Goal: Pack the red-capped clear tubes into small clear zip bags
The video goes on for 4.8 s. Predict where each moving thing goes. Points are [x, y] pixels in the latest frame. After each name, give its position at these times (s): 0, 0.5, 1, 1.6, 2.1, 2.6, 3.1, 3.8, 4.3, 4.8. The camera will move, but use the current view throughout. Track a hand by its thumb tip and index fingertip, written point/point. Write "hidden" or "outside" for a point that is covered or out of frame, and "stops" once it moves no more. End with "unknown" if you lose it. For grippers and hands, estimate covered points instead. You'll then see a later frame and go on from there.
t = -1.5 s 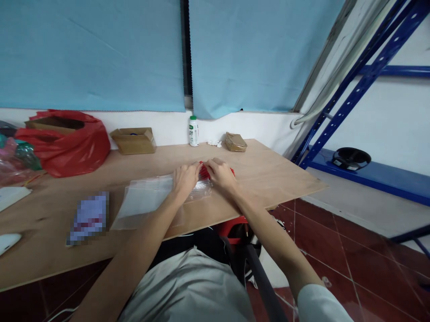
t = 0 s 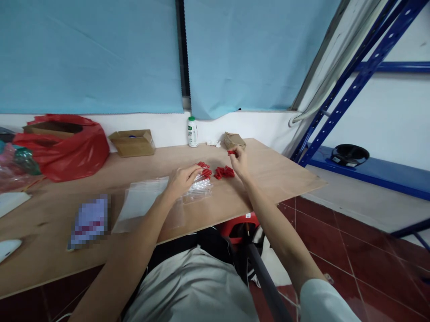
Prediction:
red-capped clear tube: [232, 153] [228, 166] hidden hidden hidden hidden hidden hidden hidden hidden
left hand: [200, 171]/[202, 172] [202, 180]/[201, 181] [203, 180]/[201, 182] [200, 178]/[199, 182] [199, 178]/[199, 180] [199, 171]/[201, 174] [200, 173]/[201, 176] [199, 172]/[199, 173] [200, 175]/[201, 177] [200, 174]/[201, 176]
right hand: [230, 155]/[228, 154] [224, 161]/[226, 162] [222, 162]/[223, 164] [211, 177]/[209, 178] [213, 175]/[210, 174] [206, 172]/[204, 170] [206, 174]/[206, 174] [205, 173]/[203, 168] [203, 177]/[205, 176] [205, 175]/[205, 175]

